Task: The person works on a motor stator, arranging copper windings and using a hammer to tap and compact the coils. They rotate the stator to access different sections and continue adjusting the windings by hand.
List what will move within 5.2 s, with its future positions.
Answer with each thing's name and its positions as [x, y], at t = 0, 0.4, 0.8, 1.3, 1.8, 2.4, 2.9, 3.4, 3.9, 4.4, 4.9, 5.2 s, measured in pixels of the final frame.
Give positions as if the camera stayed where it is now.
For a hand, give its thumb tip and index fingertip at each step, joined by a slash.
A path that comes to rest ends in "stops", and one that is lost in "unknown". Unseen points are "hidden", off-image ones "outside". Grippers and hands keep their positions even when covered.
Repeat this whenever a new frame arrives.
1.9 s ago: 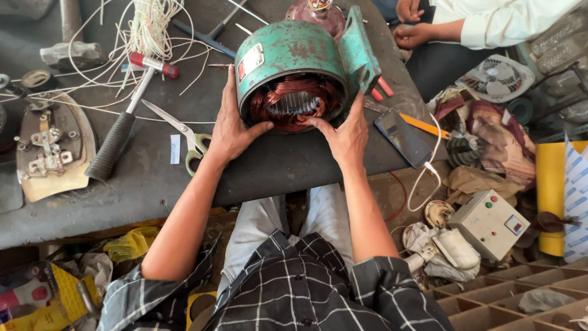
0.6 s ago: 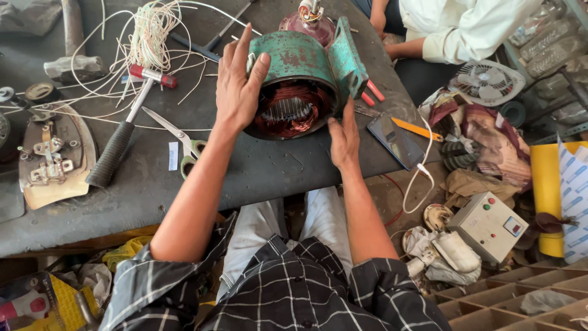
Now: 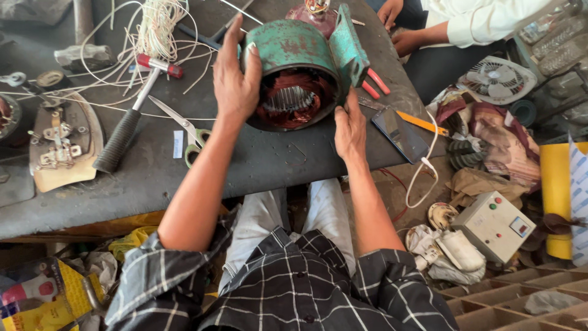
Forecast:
green-handled scissors: [190, 130] [190, 130] [192, 126] [177, 101] [180, 107] stops
left hand: [253, 48]/[235, 14] [249, 34]/[245, 0] [242, 145]/[225, 111] [220, 121]/[213, 88] [265, 131]/[220, 85] [278, 134]/[231, 83] [269, 130]/[223, 79] [273, 129]/[230, 79] [277, 124]/[232, 76] [273, 119]/[242, 71] [267, 99]/[235, 48] [349, 61]/outside
right hand: [341, 107]/[348, 81] [326, 140]/[346, 107] [307, 167]/[304, 155] [281, 154]/[276, 151] [281, 154]/[276, 150] [283, 155]/[281, 150] [281, 154]/[277, 147] [282, 154]/[281, 149] [283, 154]/[281, 149] [283, 154]/[281, 149] [279, 157]/[274, 152] [293, 161]/[286, 158]

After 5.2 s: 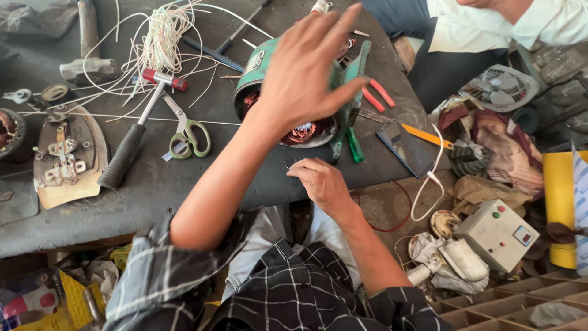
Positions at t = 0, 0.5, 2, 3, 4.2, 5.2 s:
green motor stator with copper windings: [292, 99] [286, 94] [254, 154] [263, 152] [265, 155] [267, 148]
left hand: [356, 82]/[345, 13] [372, 99]/[370, 44] [266, 226]/[264, 187] [293, 230]/[284, 190] [206, 158]/[201, 115] [200, 74]/[255, 90]
right hand: [297, 177]/[291, 174] [299, 177]/[290, 167] [291, 196]/[312, 135] [310, 183]/[351, 118] [272, 222]/[320, 171] [296, 192]/[331, 154]

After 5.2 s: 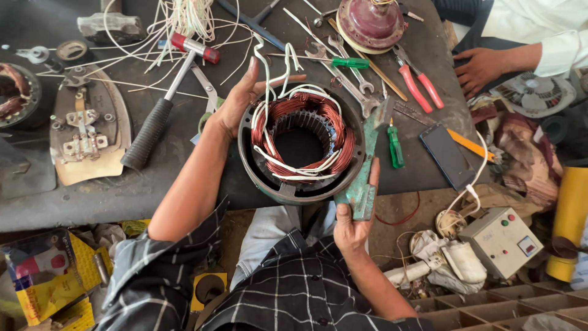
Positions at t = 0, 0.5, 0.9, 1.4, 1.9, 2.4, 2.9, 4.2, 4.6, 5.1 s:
green motor stator with copper windings: [303, 144] [309, 134] [322, 127] [321, 128] [319, 129] [322, 119] [323, 120] [321, 121] [321, 121] [323, 114]
left hand: [249, 59]/[301, 80] [239, 69]/[284, 72] [243, 80]/[286, 78] [273, 51]/[316, 72] [267, 60]/[306, 69] [280, 64]/[301, 57] [301, 58]/[314, 66] [289, 54]/[304, 61] [289, 57]/[304, 52] [273, 47]/[303, 45]
right hand: [340, 205]/[379, 164] [365, 170]/[384, 132] [386, 148]/[394, 114] [385, 144]/[390, 125] [387, 137]/[388, 121] [391, 108]/[387, 94] [388, 107]/[389, 93] [386, 104]/[390, 91] [399, 110]/[425, 87] [279, 164]/[278, 134]

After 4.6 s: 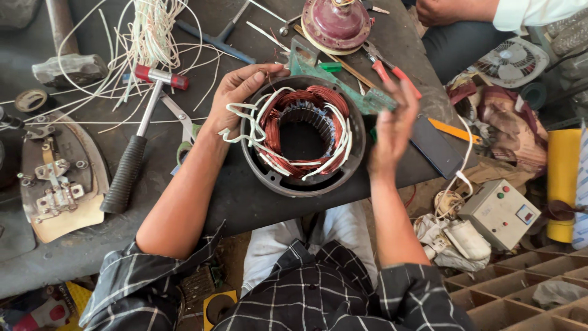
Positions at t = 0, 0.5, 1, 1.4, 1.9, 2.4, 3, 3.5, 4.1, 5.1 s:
green motor stator with copper windings: [305, 133] [305, 130] [303, 132] [301, 132] [303, 131] [303, 125] [314, 104] [317, 108] [314, 113] [307, 129]
left hand: [262, 75]/[276, 67] [243, 68]/[275, 60] [192, 80]/[231, 37] [188, 133]/[240, 80] [188, 140]/[252, 84] [187, 139]/[260, 103] [241, 93]/[265, 59] [235, 95]/[268, 84] [215, 88]/[261, 98] [194, 82]/[251, 82]
right hand: [381, 111]/[403, 84] [268, 189]/[262, 160] [300, 158]/[304, 148] [301, 152]/[305, 137] [301, 152]/[305, 137] [302, 151]/[303, 146] [304, 169]/[306, 164] [308, 171]/[308, 165] [304, 169]/[307, 160] [287, 88]/[290, 78]

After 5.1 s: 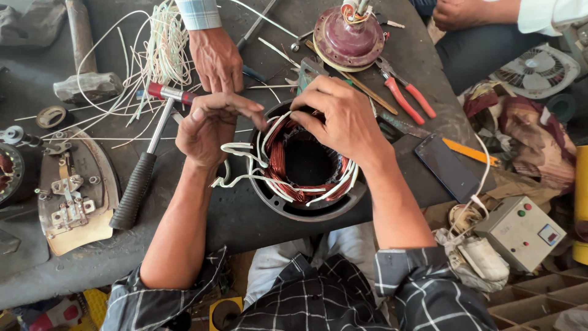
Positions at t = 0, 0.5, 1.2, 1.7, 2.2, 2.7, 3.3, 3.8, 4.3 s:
green motor stator with copper windings: [311, 158] [309, 157] [305, 157] [308, 148] [311, 147] [314, 143] [314, 147] [311, 152] [309, 158]
left hand: [197, 115]/[256, 109] [201, 105]/[259, 100] [198, 101]/[258, 102] [198, 96]/[257, 103] [194, 95]/[254, 106] stops
right hand: [292, 116]/[296, 106] [278, 174]/[269, 161] [282, 179]/[272, 170] [301, 175]/[282, 162] [316, 202]/[319, 195] [321, 219]/[320, 223] [315, 217]/[317, 214] [304, 221]/[311, 218] [299, 216]/[309, 209]

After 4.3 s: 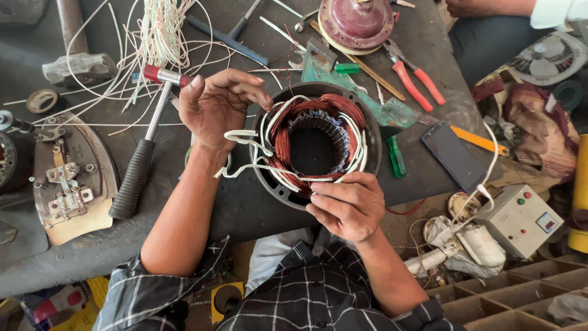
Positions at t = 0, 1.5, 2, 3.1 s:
left hand: [193, 78]/[258, 89] [182, 79]/[256, 82] [221, 68]/[268, 55] [275, 64]/[292, 51]
right hand: [305, 204]/[316, 197] [313, 202]/[334, 193] [352, 208]/[401, 170] [375, 175]/[389, 135]

